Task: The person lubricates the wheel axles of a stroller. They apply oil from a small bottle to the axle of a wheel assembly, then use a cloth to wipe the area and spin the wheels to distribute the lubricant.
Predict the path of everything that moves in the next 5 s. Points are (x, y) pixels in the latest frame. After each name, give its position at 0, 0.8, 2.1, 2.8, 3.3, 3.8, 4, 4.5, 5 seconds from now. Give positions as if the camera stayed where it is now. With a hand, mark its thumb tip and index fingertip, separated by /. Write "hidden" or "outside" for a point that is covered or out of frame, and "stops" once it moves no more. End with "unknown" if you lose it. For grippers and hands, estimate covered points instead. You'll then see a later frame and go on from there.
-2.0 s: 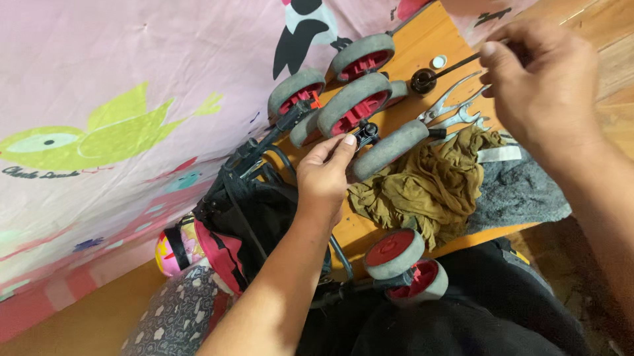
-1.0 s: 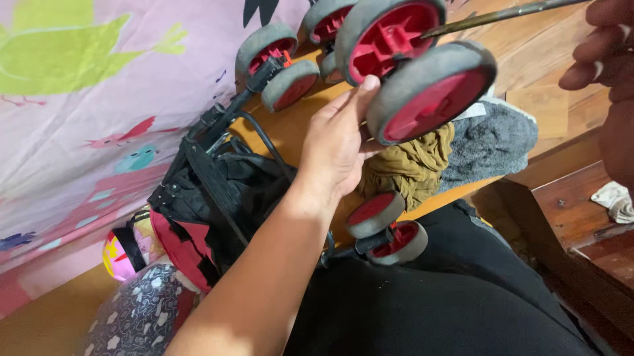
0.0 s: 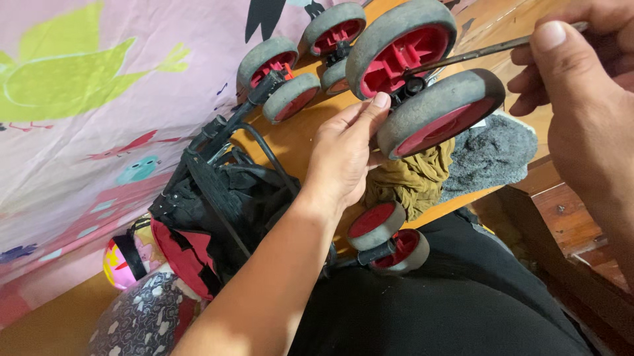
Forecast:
grey and red double stroller wheel assembly: (416, 84) (409, 81) (364, 86) (358, 56) stops
thin metal applicator rod: (493, 48) (492, 44) (468, 9) (415, 12) (402, 23) (408, 20) (410, 18) (417, 14) (417, 19)
left hand: (379, 95)/(393, 102) (373, 96)/(389, 100) (345, 104)/(350, 96) (339, 75)/(343, 71) (345, 76)/(340, 70) (343, 76)/(336, 69) (343, 74)/(334, 65) (345, 77)/(334, 62) (346, 81)/(334, 60)
right hand: (552, 34)/(538, 43) (547, 29)/(532, 34) (530, 10)/(508, 19) outside (412, 25)/(414, 20) (402, 39)/(401, 29) (410, 30)/(410, 22) (434, 7)/(427, 6) (428, 15)/(429, 7)

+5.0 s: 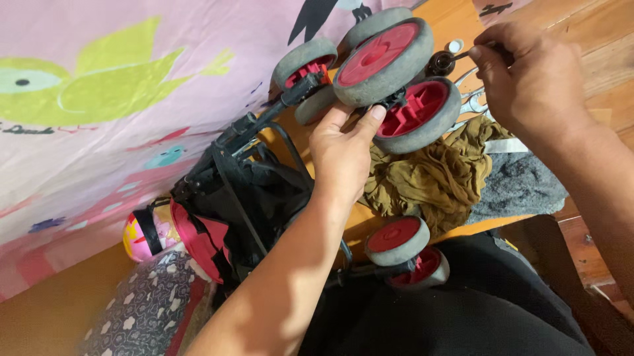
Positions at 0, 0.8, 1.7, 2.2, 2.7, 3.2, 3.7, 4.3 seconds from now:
grey and red double stroller wheel assembly: (397, 87) (401, 87) (408, 88) stops
thin metal applicator rod: (469, 53) (495, 87) (481, 96) (486, 91) (488, 90) (490, 89) (501, 82) (499, 79)
left hand: (380, 110)/(370, 83) (383, 106)/(375, 81) stops
right hand: (482, 52)/(484, 43) (541, 75)/(541, 78) (516, 82)/(509, 83) (525, 76)/(522, 81) (528, 76)/(525, 78) (530, 74)/(529, 78) (543, 62)/(543, 66) (542, 61)/(539, 64)

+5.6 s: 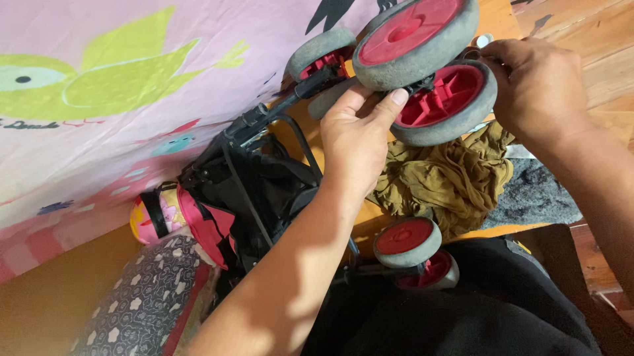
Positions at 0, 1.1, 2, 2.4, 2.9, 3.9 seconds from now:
grey and red double stroller wheel assembly: (424, 76) (437, 81) stops
thin metal applicator rod: hidden (500, 119) (496, 111) (484, 111) stops
left hand: (400, 95)/(393, 72) (410, 95)/(404, 69) (409, 96)/(403, 79) (410, 98)/(405, 87) (411, 94)/(405, 80) (413, 93)/(405, 74)
right hand: (481, 69)/(489, 52) (521, 143)/(537, 123) (510, 132)/(525, 118) (494, 131)/(509, 122) (498, 129)/(510, 116) (499, 130)/(511, 116)

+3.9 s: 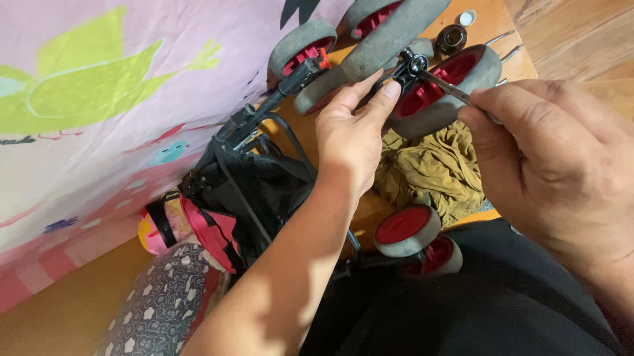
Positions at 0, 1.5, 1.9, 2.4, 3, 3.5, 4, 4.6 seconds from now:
thin metal applicator rod: (457, 93) (456, 93) (455, 99) (461, 101) (448, 101) (460, 99) (486, 97) (503, 23)
left hand: (394, 82)/(385, 64) (394, 89)/(388, 74) (396, 86)/(389, 71) (399, 85)/(393, 70) (401, 78)/(391, 64) (401, 86)/(396, 78) (391, 89)/(388, 78) (388, 84)/(378, 69)
right hand: (475, 113)/(483, 97) (473, 117)/(486, 107) (463, 119)/(482, 109) (466, 122)/(487, 106) (456, 131)/(477, 119) (473, 119)/(492, 110) (517, 126)/(535, 110) (536, 46)/(529, 41)

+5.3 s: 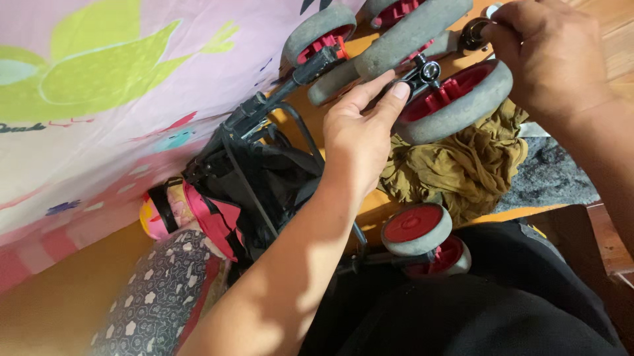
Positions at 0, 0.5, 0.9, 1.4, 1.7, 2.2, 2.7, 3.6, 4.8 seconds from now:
grey and red double stroller wheel assembly: (429, 70) (439, 97) (417, 134) (414, 166) (408, 162) (415, 155) (415, 160) (402, 210) (393, 203)
left hand: (404, 86)/(397, 71) (404, 114)/(374, 114) (381, 148)/(365, 139) (378, 179)/(364, 162) (375, 176)/(359, 160) (378, 173)/(364, 156) (379, 176)/(365, 152) (388, 207)/(378, 186) (374, 201)/(372, 183)
right hand: (501, 35)/(506, 29) (575, 136)/(588, 89) (554, 197)/(549, 166) (471, 286)/(454, 265) (529, 238)/(534, 195) (442, 258)/(407, 251) (480, 256)/(434, 226) (485, 239)/(448, 208) (478, 237)/(446, 209)

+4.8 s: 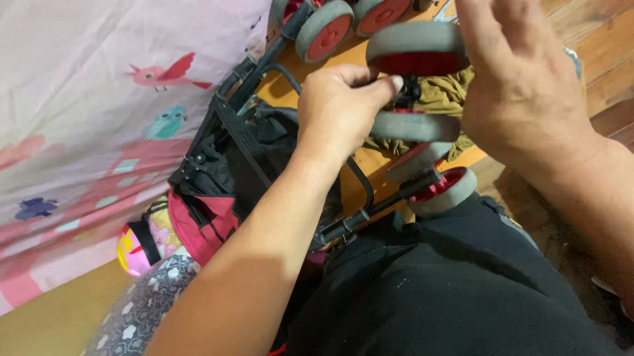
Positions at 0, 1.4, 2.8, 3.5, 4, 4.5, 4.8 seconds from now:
grey and red double stroller wheel assembly: (411, 89) (389, 93) (394, 106) (405, 113) (418, 127) (435, 132) (409, 125)
left hand: (396, 83)/(385, 85) (367, 90)/(313, 78) (376, 106)/(343, 103) (396, 98)/(354, 84) (375, 95)/(383, 98) (421, 116)/(419, 113) (398, 125)/(387, 79)
right hand: (501, 74)/(475, 7) (454, 111)/(474, 62) (412, 171)/(388, 142) (411, 148)/(430, 117) (423, 156)/(425, 119) (425, 163)/(424, 129) (414, 173)/(417, 142)

